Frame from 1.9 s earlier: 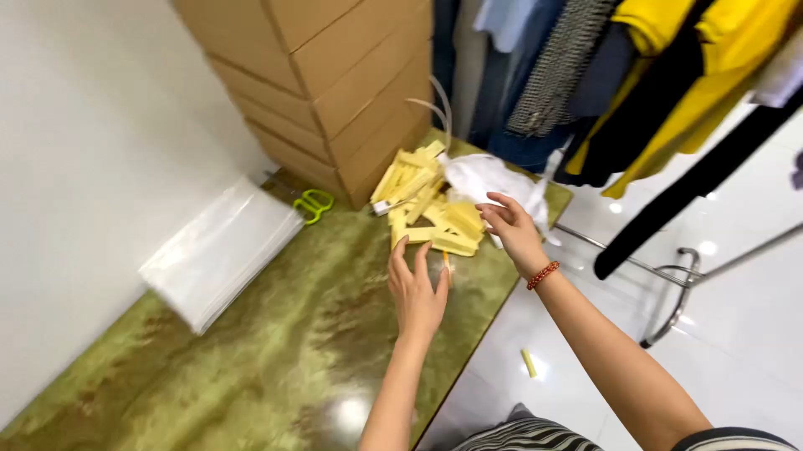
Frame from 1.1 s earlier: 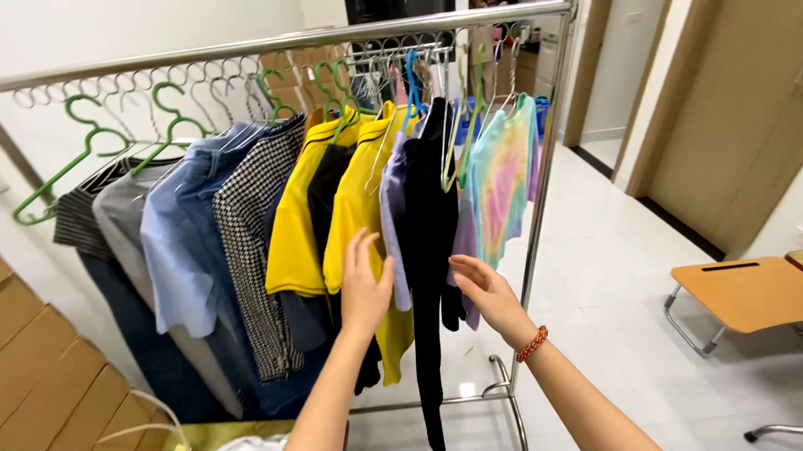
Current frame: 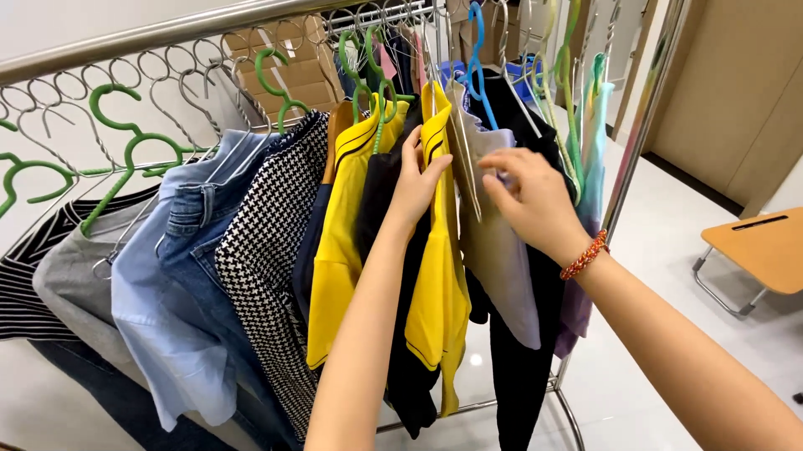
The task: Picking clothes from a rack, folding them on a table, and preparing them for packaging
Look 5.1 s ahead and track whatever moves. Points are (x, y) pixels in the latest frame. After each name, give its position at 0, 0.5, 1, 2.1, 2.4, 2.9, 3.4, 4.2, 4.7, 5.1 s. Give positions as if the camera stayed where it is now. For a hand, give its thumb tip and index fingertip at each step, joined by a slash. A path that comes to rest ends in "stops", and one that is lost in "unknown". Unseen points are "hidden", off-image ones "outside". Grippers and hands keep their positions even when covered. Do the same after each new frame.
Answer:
yellow polo shirt with black trim: (440, 257) (469, 262) (455, 249) (449, 257) (449, 262) (456, 268) (464, 262) (466, 293) (458, 299) (468, 305)
silver wire hanger: (430, 69) (430, 69) (430, 69) (430, 109) (429, 118) (432, 150) (448, 137) (463, 117) (462, 109) (435, 144)
left hand: (452, 157)/(419, 129) (491, 162)/(442, 141) (473, 180)/(445, 182) (454, 232)/(442, 209) (440, 243)/(435, 223) (461, 251)/(448, 248) (471, 204)/(471, 212) (453, 212)/(456, 212) (449, 216)/(452, 211) (476, 246)/(456, 206)
right hand: (484, 180)/(480, 167) (476, 153)/(467, 134) (441, 145)/(434, 132) (429, 149)/(427, 150) (424, 148)/(423, 148) (431, 141)/(429, 146) (458, 112)/(440, 140) (532, 24)/(527, 80) (514, 66)/(442, 65) (524, 181)/(519, 156)

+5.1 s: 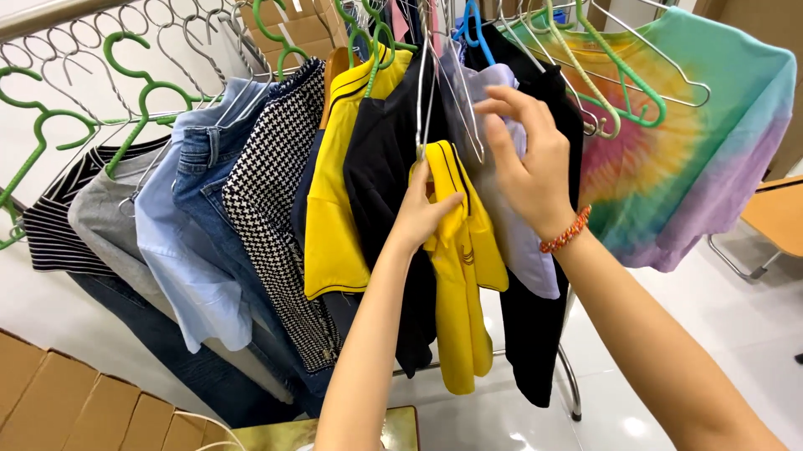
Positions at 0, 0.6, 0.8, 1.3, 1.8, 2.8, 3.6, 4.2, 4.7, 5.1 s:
yellow polo shirt with black trim: (460, 257) (523, 311) (566, 330) (661, 413) outside outside outside outside hidden hidden
left hand: (462, 194)/(445, 156) (528, 232)/(520, 185) (572, 266)/(555, 210) (561, 379)/(529, 366) outside unknown
right hand: (492, 118)/(490, 94) (545, 220)/(552, 192) (586, 221)/(577, 211) (628, 298)/(616, 306) outside outside outside outside unknown

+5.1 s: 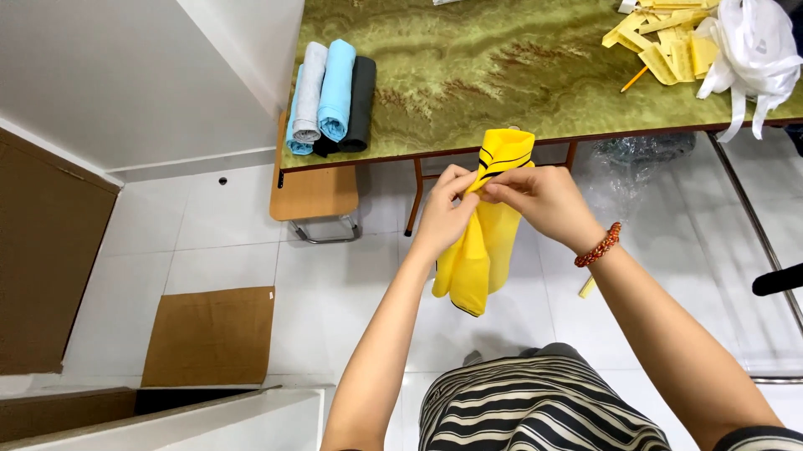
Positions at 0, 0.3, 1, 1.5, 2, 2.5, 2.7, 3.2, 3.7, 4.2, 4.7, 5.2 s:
yellow polo shirt with black trim: (482, 232) (486, 238) (511, 224) (550, 214) (519, 204) (508, 183) (511, 182) (516, 187) (527, 173) (519, 145) (522, 79) (509, 37)
left hand: (474, 196)/(486, 172) (477, 191)/(495, 166) (469, 207)/(471, 192) (483, 237)/(480, 231) (423, 185)/(422, 179) (443, 181)/(435, 171) (461, 179)/(453, 170) (458, 208)/(448, 199) (447, 222)/(438, 219) (442, 179)/(435, 177) (424, 96)/(413, 104) (418, 40)/(409, 53)
right hand: (490, 188)/(488, 187) (509, 187)/(533, 139) (518, 180)/(514, 153) (576, 168)/(579, 142) (613, 173)/(617, 153) (605, 154)/(623, 121) (606, 133)/(612, 114) (596, 105)/(606, 87) (618, 92)/(594, 75) (636, 48)/(617, 24) outside outside

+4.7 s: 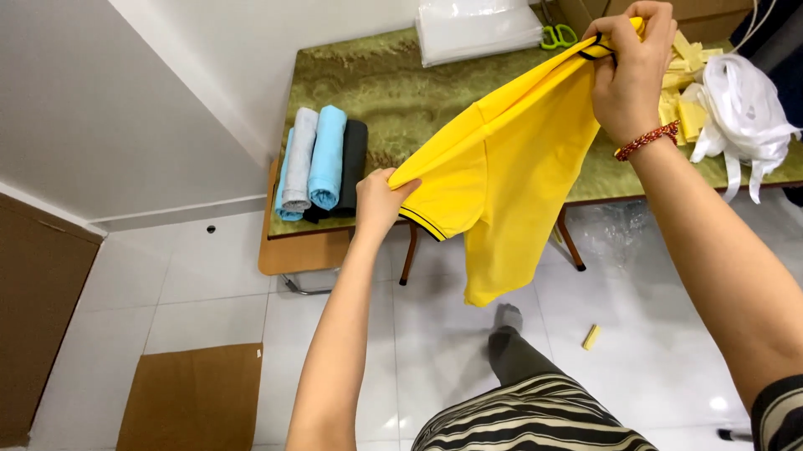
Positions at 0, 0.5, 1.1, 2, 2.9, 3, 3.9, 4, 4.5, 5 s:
yellow polo shirt with black trim: (521, 169) (501, 111) (485, 141) (484, 133) (494, 138) (494, 141) (493, 135) (493, 139) (494, 134) (495, 141)
left hand: (418, 179)/(407, 184) (409, 113)/(401, 125) (401, 123)/(385, 129) (430, 132)/(410, 115) (458, 158)/(441, 146) (455, 159)/(445, 153) (463, 110)/(453, 118) (462, 105)/(451, 112) (464, 94)/(465, 88) (467, 104)/(459, 106)
right hand: (613, 63)/(591, 34) (534, 7)/(519, 8) (492, 89)/(489, 78) (450, 122)/(450, 112) (470, 105)/(475, 111) (479, 113)/(486, 115) (513, 59)/(515, 76) (515, 57)/(511, 77) (526, 56)/(512, 82) (507, 103)/(512, 97)

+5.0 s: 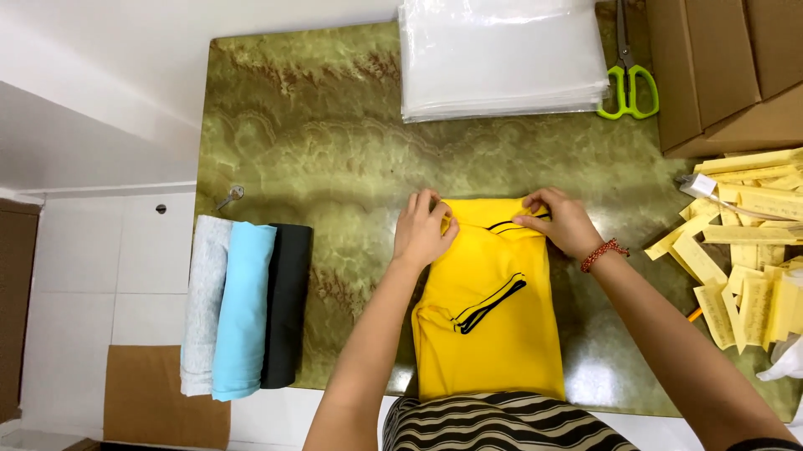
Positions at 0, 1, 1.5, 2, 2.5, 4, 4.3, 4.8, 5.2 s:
yellow polo shirt with black trim: (487, 294) (488, 309) (487, 318) (484, 320) (486, 333) (487, 326) (488, 330) (486, 321) (488, 329)
left hand: (454, 222)/(443, 219) (481, 241)/(483, 241) (477, 258)/(473, 254) (462, 261)/(460, 235) (457, 282)/(465, 275) (443, 273)/(452, 248) (448, 283)/(444, 258) (439, 277)/(432, 245) (435, 280)/(439, 259)
right hand: (515, 221)/(525, 206) (520, 245)/(518, 229) (520, 260)/(521, 251) (511, 277)/(509, 239) (524, 276)/(504, 256) (510, 274)/(498, 236) (489, 278)/(489, 244) (496, 281)/(492, 243) (482, 298)/(482, 252)

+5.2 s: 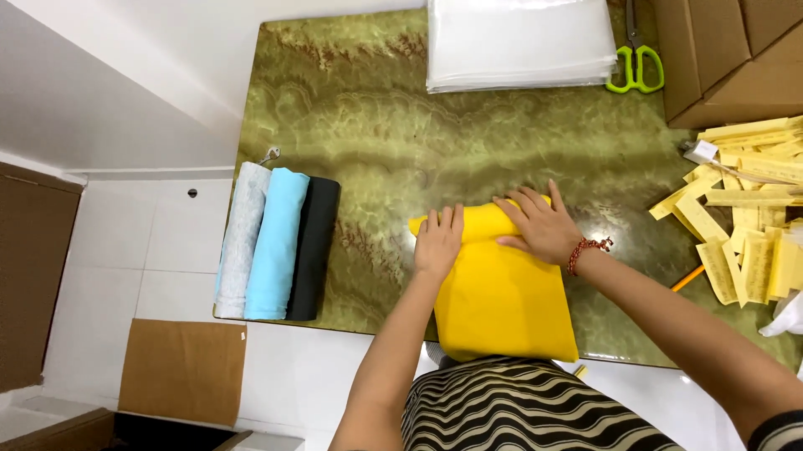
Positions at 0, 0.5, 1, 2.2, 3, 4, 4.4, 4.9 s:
yellow polo shirt with black trim: (501, 273) (498, 283) (494, 286) (485, 284) (487, 289) (490, 300) (472, 270) (472, 277)
left hand: (452, 231)/(457, 211) (463, 254)/(455, 217) (457, 250)/(464, 230) (464, 224)/(468, 216) (459, 242)/(468, 228) (467, 276)/(475, 261) (468, 279)/(452, 232) (455, 272)/(461, 258)
right hand: (496, 240)/(498, 200) (499, 251)/(496, 216) (486, 255)/(495, 216) (491, 249)/(501, 210) (492, 266)/(501, 223) (502, 293)/(488, 235) (480, 261)/(481, 231) (486, 295)/(489, 241)

